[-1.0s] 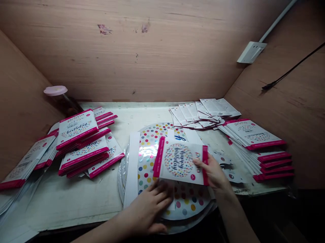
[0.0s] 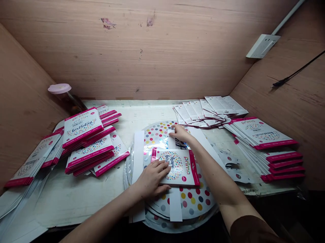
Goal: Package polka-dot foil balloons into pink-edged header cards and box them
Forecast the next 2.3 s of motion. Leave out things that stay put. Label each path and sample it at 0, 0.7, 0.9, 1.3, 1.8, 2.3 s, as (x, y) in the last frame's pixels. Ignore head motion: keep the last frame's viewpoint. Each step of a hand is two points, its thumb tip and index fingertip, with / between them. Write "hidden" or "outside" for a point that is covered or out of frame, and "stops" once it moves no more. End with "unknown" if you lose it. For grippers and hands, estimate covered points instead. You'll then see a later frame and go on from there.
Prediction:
white paper band: (174, 194) (173, 201) (174, 202) (173, 178) (175, 172) (176, 170)
left hand: (170, 189)/(173, 170) (171, 186)/(174, 168) (171, 186)/(174, 168) (170, 187)/(175, 167) (172, 184)/(174, 158) (174, 172)/(175, 155)
right hand: (171, 132)/(171, 128) (177, 206)/(173, 192) (180, 219)/(173, 206) (179, 173)/(176, 176) (176, 163)/(175, 167) (176, 162)/(177, 165)

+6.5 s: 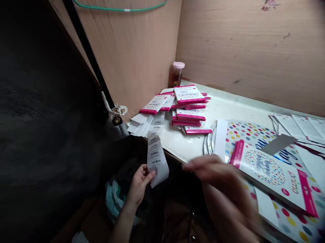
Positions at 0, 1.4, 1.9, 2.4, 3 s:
long barcode label strip: (156, 155) (155, 131) (155, 131) (155, 131) (153, 122)
pink-edged birthday pack bundle: (155, 104) (160, 98) (233, 109) stops
bunch of white paper strips: (141, 124) (141, 124) (141, 124) (147, 113) (150, 88)
left hand: (155, 172)/(151, 168) (159, 107)/(165, 99) (182, 105)/(180, 92) (146, 123)/(137, 115) (144, 91)/(147, 93)

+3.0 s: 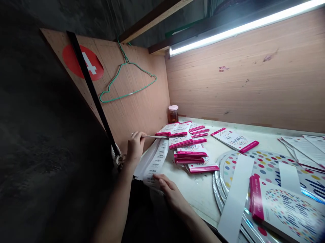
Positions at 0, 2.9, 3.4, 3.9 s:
long barcode label strip: (155, 164) (299, 198) (234, 210) outside
bunch of white paper strips: (148, 137) (116, 181) stops
left hand: (145, 138)/(147, 139) (193, 225)/(200, 185) unknown

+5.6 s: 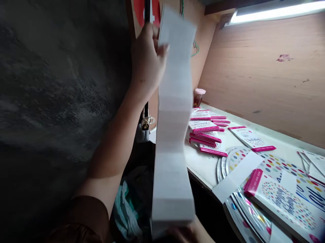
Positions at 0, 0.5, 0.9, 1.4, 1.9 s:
long barcode label strip: (174, 135) (181, 154) (183, 133) (176, 144) (183, 145)
right hand: (169, 232)/(163, 223) (196, 93)/(186, 103) unknown

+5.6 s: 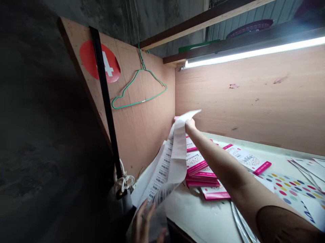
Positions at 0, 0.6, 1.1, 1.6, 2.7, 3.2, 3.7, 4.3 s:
long barcode label strip: hidden hidden (175, 152) (178, 169) (181, 194) hidden hidden (178, 163)
pile of pink-edged birthday packs: (202, 172) (202, 172) (202, 172) (202, 172) (202, 172) (202, 172) (210, 164) (221, 163)

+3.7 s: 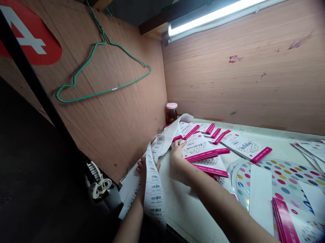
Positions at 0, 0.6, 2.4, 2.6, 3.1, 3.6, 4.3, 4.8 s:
long barcode label strip: hidden (165, 158) (171, 176) (166, 203) stops
short barcode label strip: hidden hidden hidden (157, 229) outside outside hidden outside
pile of pink-edged birthday packs: (203, 154) (215, 153) (220, 162) stops
right hand: (173, 159)/(173, 149) (178, 144)/(177, 141) outside outside outside unknown

